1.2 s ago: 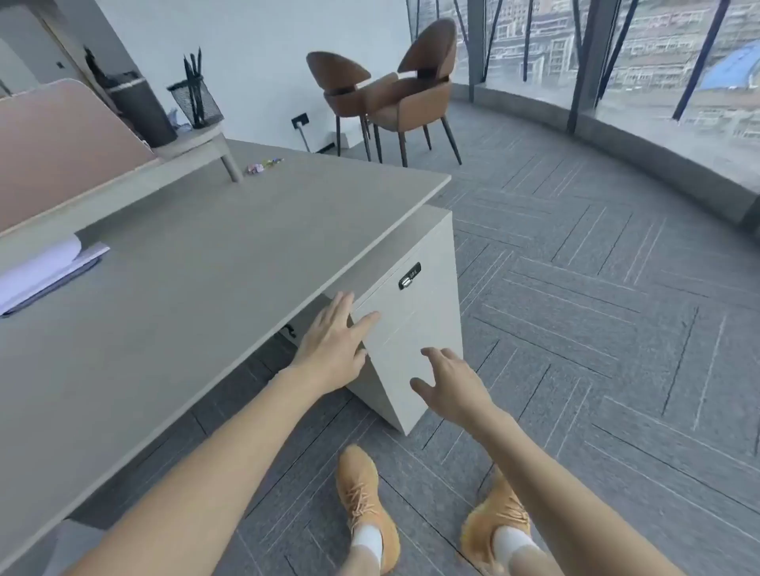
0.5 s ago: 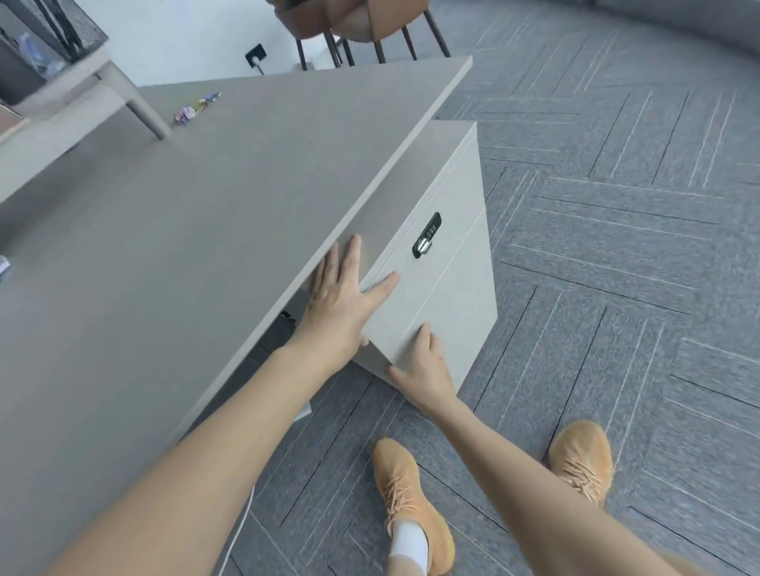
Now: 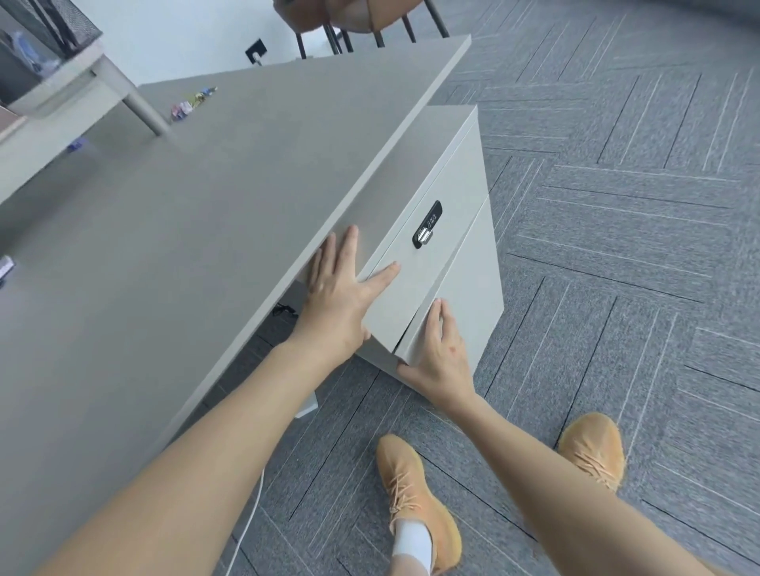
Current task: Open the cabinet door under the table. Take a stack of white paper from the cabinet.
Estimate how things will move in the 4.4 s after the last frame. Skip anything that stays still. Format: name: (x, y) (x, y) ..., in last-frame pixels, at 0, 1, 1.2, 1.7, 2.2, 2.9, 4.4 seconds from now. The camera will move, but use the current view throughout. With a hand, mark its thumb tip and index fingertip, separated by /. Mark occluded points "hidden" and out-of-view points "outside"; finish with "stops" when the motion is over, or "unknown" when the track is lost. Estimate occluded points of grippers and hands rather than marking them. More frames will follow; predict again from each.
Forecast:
gray cabinet door: (464, 297) (562, 307) (565, 301) (568, 292) (583, 262) stops
left hand: (364, 322)/(395, 253) (363, 331)/(394, 254) (362, 331)/(394, 255) (359, 326)/(395, 254) (373, 326)/(392, 271) (454, 352)/(441, 353) (446, 366)/(440, 376)
right hand: (395, 368)/(439, 302) (623, 341)/(604, 281) (618, 321)/(618, 269) (606, 331)/(604, 266) (563, 314)/(579, 277) (484, 329)/(488, 321) (481, 325)/(483, 321)

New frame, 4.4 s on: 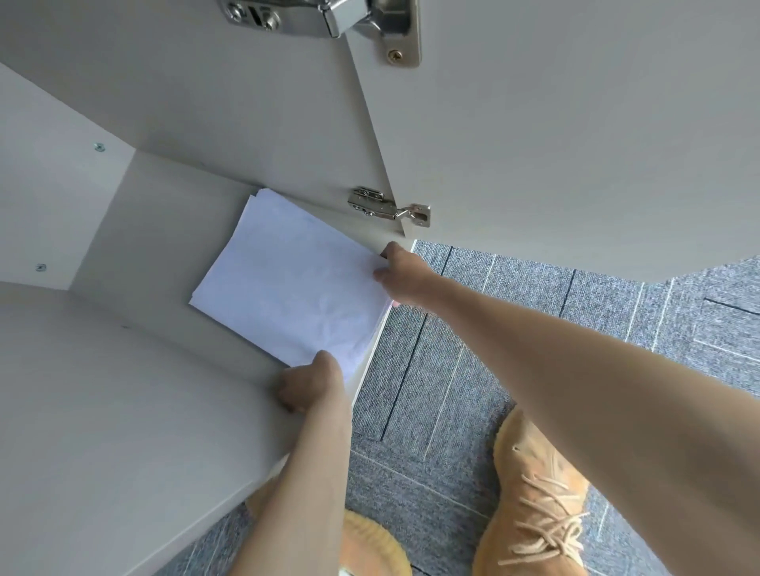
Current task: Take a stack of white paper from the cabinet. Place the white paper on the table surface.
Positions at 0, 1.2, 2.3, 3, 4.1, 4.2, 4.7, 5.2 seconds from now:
stack of white paper: (294, 285) (386, 374) hidden hidden hidden hidden hidden hidden
left hand: (323, 365)/(318, 373) (393, 413)/(382, 426) unknown
right hand: (383, 271)/(385, 260) (449, 360)/(455, 343) unknown

